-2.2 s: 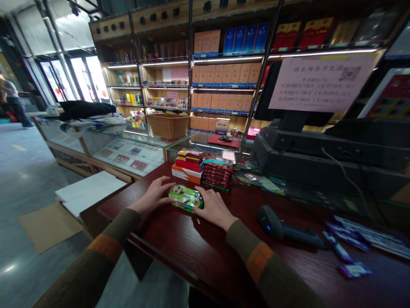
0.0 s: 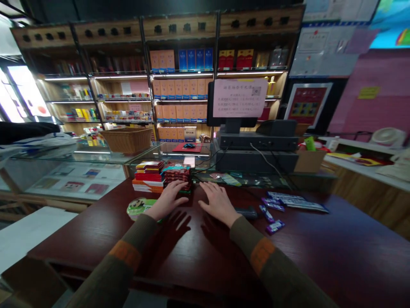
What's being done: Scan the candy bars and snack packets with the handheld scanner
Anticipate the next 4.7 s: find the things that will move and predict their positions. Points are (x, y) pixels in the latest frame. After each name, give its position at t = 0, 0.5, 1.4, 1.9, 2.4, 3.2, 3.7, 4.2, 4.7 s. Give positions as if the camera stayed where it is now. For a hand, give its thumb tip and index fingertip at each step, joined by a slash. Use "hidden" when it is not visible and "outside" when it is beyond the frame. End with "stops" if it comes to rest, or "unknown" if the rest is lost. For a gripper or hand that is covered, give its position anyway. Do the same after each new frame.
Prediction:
long purple and white candy bar: (295, 203) (295, 203) (295, 203) (284, 196) (270, 194) (262, 196) (260, 191) (248, 187) (236, 181)
left hand: (187, 198)/(189, 184) (216, 195)/(218, 183) (238, 194)/(240, 185) (237, 192)/(239, 184) (237, 195)/(238, 187) (243, 202)/(244, 195) (248, 196)/(250, 186) (241, 189)/(243, 184) (222, 183)/(222, 180)
right hand: (200, 201)/(199, 183) (231, 195)/(230, 183) (282, 196)/(281, 191) (269, 194)/(270, 192) (258, 194)/(256, 191) (272, 199)/(264, 195) (266, 191)/(262, 191) (252, 189)/(248, 187) (250, 190)/(249, 180)

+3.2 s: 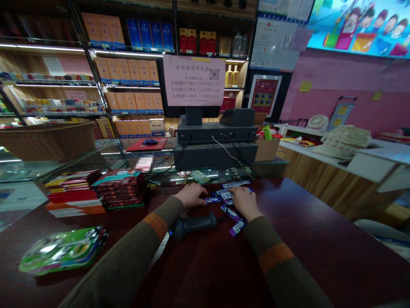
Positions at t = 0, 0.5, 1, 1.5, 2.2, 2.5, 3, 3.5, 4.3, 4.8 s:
long purple and white candy bar: (225, 194) (222, 192) (207, 193) (186, 191) (149, 203) (144, 204) (149, 205) (155, 206) (156, 198) (151, 198)
black handheld barcode scanner: (193, 224) (193, 224) (193, 224) (193, 224) (193, 224) (193, 224) (193, 224) (193, 224) (193, 224) (184, 225)
left hand: (206, 204)/(208, 196) (210, 198)/(212, 186) (202, 192)/(204, 185) (178, 189)/(179, 184) (161, 199)/(162, 191) (161, 201)/(164, 193) (163, 202)/(162, 187) (164, 204)/(168, 194) (153, 202)/(156, 194) (148, 203)/(150, 194)
right hand: (235, 195)/(229, 192) (229, 188)/(225, 188) (213, 191)/(210, 188) (212, 191)/(210, 180) (195, 195)/(193, 189) (195, 193)/(194, 192) (195, 189)/(196, 196) (196, 188)/(197, 197) (193, 212)/(192, 200) (192, 235)/(186, 220)

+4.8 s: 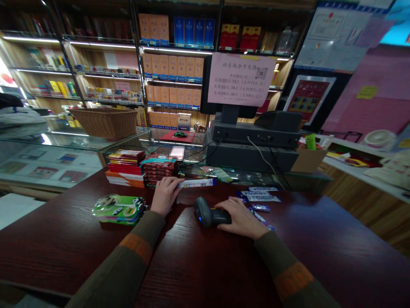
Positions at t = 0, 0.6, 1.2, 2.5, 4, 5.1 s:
long purple and white candy bar: (197, 182) (193, 180) (193, 180) (204, 187) (164, 183) (131, 193)
black handheld barcode scanner: (213, 215) (217, 205) (216, 206) (216, 216) stops
left hand: (181, 187)/(184, 180) (178, 185)/(180, 177) (177, 184)/(179, 177) (187, 188)/(191, 182) (148, 183)/(152, 172) (115, 194)/(118, 187)
right hand: (219, 226)/(215, 211) (222, 216)/(218, 200) (221, 217)/(217, 199) (224, 189)/(222, 185) (188, 188)/(188, 182) unknown

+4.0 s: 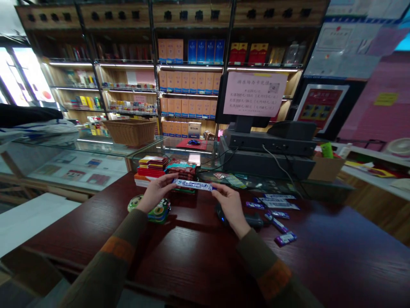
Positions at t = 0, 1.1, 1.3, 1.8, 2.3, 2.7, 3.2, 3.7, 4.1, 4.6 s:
long purple and white candy bar: (193, 185) (160, 195) (159, 195) (160, 195) (159, 193) stops
left hand: (178, 184)/(178, 175) (143, 195)/(145, 189) (144, 195)/(146, 190) (141, 193)/(145, 194) (141, 193)/(146, 189) unknown

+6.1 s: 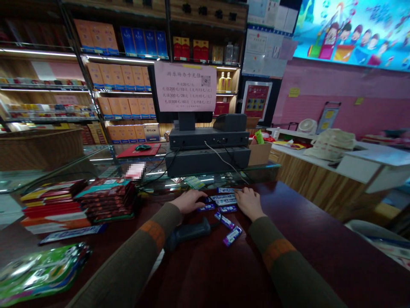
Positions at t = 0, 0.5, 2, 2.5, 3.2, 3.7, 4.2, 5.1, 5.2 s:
long purple and white candy bar: (224, 199) (225, 199) (185, 201) (169, 204) (159, 211) (153, 204) (150, 205) stops
black handheld barcode scanner: (188, 232) (188, 232) (188, 232) (188, 232) (188, 232) (180, 232) (180, 231) (177, 230) (177, 230)
left hand: (204, 206)/(208, 198) (199, 207)/(202, 199) (178, 201)/(182, 197) (155, 203)/(161, 195) (148, 216)/(151, 205) (140, 213)/(142, 202) (138, 213)/(141, 202) stops
right hand: (236, 194)/(234, 191) (241, 195)/(237, 188) (202, 199)/(197, 196) (193, 199)/(191, 196) (182, 203)/(184, 200) (180, 242)/(179, 221) (181, 246)/(177, 229) (172, 250)/(168, 229) (172, 250)/(168, 229)

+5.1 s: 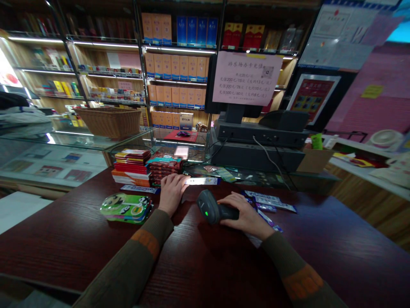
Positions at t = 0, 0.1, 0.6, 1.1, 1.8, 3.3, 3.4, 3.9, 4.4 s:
long purple and white candy bar: (201, 181) (201, 180) (203, 181) (206, 183) (210, 186) (209, 188) (206, 187) (174, 181) (142, 184)
left hand: (188, 185)/(190, 177) (188, 185)/(190, 177) (188, 185)/(191, 178) (191, 186)/(193, 178) (194, 187)/(196, 179) (190, 189)/(193, 180) (187, 189)/(191, 179) (154, 184)/(158, 174) (121, 183)/(128, 174)
right hand: (220, 222)/(216, 205) (220, 222)/(216, 205) (219, 228)/(215, 209) (230, 191)/(226, 188) (229, 187)/(227, 188) (228, 193)/(225, 184) (226, 193)/(222, 184) (197, 186)/(192, 177) (164, 190)/(160, 181)

